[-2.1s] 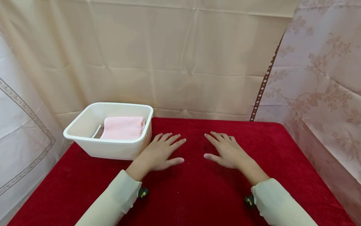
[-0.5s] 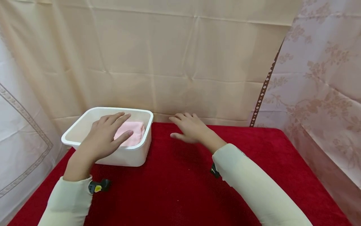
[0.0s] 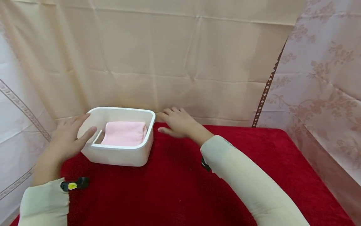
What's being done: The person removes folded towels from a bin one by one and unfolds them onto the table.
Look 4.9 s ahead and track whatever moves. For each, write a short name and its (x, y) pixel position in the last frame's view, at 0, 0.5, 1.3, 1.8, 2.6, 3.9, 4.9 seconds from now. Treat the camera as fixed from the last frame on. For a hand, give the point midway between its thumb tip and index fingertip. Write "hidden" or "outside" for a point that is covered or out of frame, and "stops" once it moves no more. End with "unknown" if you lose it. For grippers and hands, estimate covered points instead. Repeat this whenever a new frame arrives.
left hand: (93, 121) (72, 123) (71, 131) stops
right hand: (158, 123) (146, 118) (131, 121) (127, 121) (125, 129) (127, 133) (130, 127)

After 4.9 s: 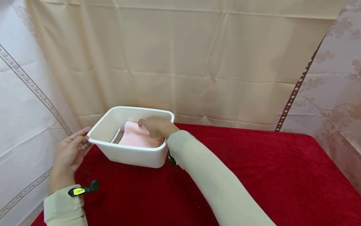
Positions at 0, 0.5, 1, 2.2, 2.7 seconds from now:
pink towel: (140, 136) (141, 136) (140, 135) (136, 132) (136, 129)
right hand: (148, 129) (146, 128) (147, 127) (137, 118) (135, 111)

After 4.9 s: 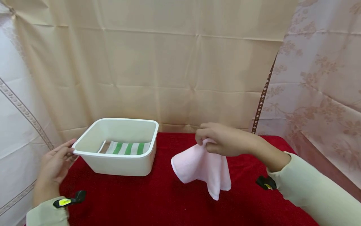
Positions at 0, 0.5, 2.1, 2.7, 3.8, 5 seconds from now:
pink towel: hidden (212, 170) (215, 160) stops

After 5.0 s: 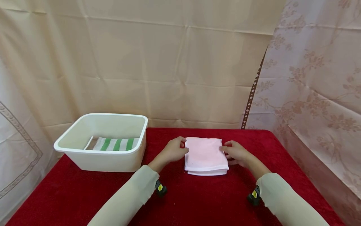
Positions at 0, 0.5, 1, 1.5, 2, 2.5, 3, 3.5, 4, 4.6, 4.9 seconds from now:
pink towel: (205, 155) (205, 155) (206, 155) (206, 156) (206, 156) (206, 155) (206, 155) (207, 154) (210, 157) (210, 169) (209, 172)
left hand: (187, 145) (189, 150) (189, 153) (190, 153) (190, 154) (190, 153) (193, 151) (193, 150) (196, 154) (195, 166) (192, 169)
right hand: (223, 147) (219, 151) (221, 152) (222, 154) (222, 154) (222, 154) (221, 152) (222, 150) (223, 150) (225, 161) (225, 166)

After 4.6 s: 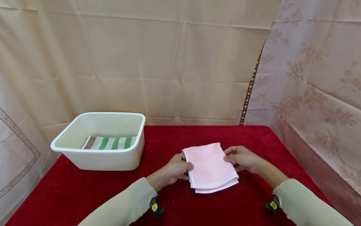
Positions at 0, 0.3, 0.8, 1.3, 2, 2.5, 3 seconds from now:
pink towel: (209, 166) (208, 170) (208, 170) (208, 170) (209, 168) (215, 166) (220, 169)
left hand: (194, 164) (190, 166) (184, 152) (193, 148) (192, 151) (193, 155) (198, 170)
right hand: (223, 157) (223, 163) (227, 168) (228, 173) (229, 169) (236, 156) (235, 149)

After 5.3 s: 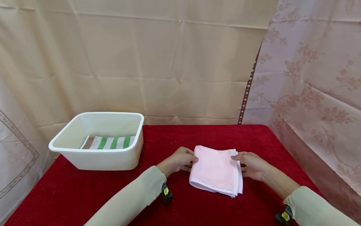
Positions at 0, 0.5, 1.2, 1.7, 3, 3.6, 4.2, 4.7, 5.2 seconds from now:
pink towel: (216, 169) (216, 170) (218, 168) (228, 164) (234, 168) stops
left hand: (198, 158) (198, 158) (199, 157) (207, 156) (212, 162) (211, 156) (224, 151) (231, 150) (241, 150)
right hand: (232, 158) (230, 159) (234, 156) (242, 150) (248, 157) stops

